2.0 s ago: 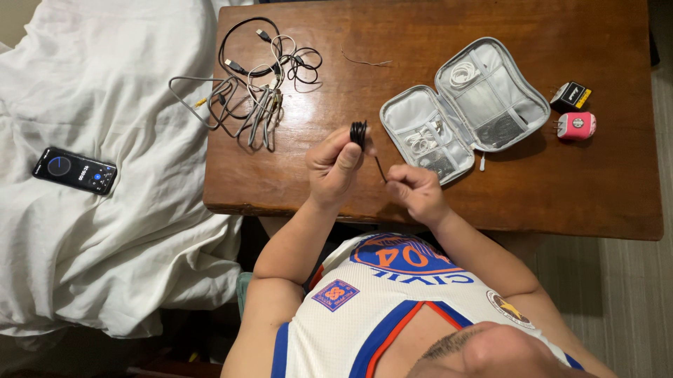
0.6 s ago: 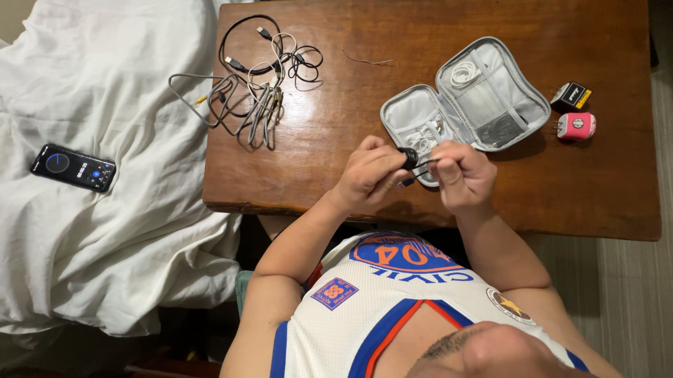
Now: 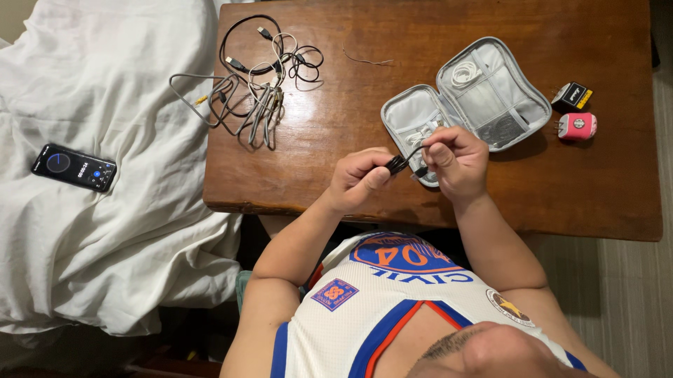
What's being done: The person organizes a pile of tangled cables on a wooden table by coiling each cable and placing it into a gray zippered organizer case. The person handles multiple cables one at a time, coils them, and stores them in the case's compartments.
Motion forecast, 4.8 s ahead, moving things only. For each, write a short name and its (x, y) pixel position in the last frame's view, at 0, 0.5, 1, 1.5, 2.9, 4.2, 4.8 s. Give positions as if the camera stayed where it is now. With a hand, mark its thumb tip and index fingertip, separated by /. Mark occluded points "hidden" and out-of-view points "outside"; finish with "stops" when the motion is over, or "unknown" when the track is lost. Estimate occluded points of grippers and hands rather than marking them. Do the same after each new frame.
black coiled cable: (396, 164) (381, 148) (390, 141) (406, 157) (410, 165) (411, 194) (422, 181)
left hand: (385, 173)/(396, 171) (367, 158)/(386, 152) (386, 155)/(396, 142) (407, 173)/(407, 160) (394, 165)/(409, 166) (391, 198)/(406, 193) (407, 195)/(416, 157)
right hand: (438, 150)/(429, 145) (402, 161)/(400, 159) (388, 185)/(388, 179) (422, 179)/(420, 183) (415, 171)/(407, 153) (419, 192)/(409, 187) (425, 175)/(423, 169)

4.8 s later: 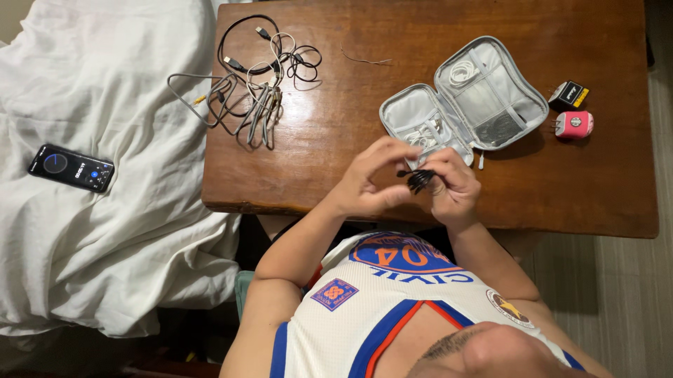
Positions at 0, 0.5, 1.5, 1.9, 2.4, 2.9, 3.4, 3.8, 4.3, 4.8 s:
black coiled cable: (420, 181) (407, 176) hidden hidden hidden (420, 152) (422, 178) (430, 185) (447, 182) (453, 194)
left hand: (405, 194)/(413, 157) (422, 171)/(439, 150) (382, 150)/(397, 175) (392, 160)/(410, 174) (405, 174)/(412, 183) (410, 145)/(413, 126) (415, 177)/(417, 176) (420, 184)/(423, 181) (439, 180)/(444, 177) (441, 192)/(451, 189)
right hand: (423, 175)/(421, 168) (409, 171)/(407, 165) (398, 180)/(396, 162) (398, 188)/(394, 170) (405, 184)/(403, 180) (420, 155)/(417, 146) (422, 183)/(421, 174) (434, 188)/(435, 175) (449, 185)/(452, 175) (451, 196)/(456, 185)

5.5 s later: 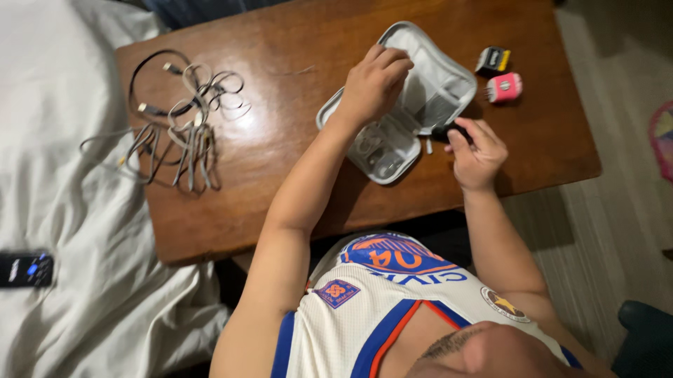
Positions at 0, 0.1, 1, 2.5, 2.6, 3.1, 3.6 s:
black coiled cable: (450, 132) (453, 118) (453, 77) (438, 85) (437, 86) hidden hidden
left hand: (403, 76)/(410, 65) (411, 74)/(422, 62) (420, 83)/(428, 69) (427, 82)/(427, 78) stops
right hand: (451, 131)/(456, 122) (455, 116)/(458, 106) (452, 72)/(454, 64) (437, 93)/(436, 88) (438, 95)/(439, 92) (438, 97)/(436, 97) (437, 85)/(434, 80)

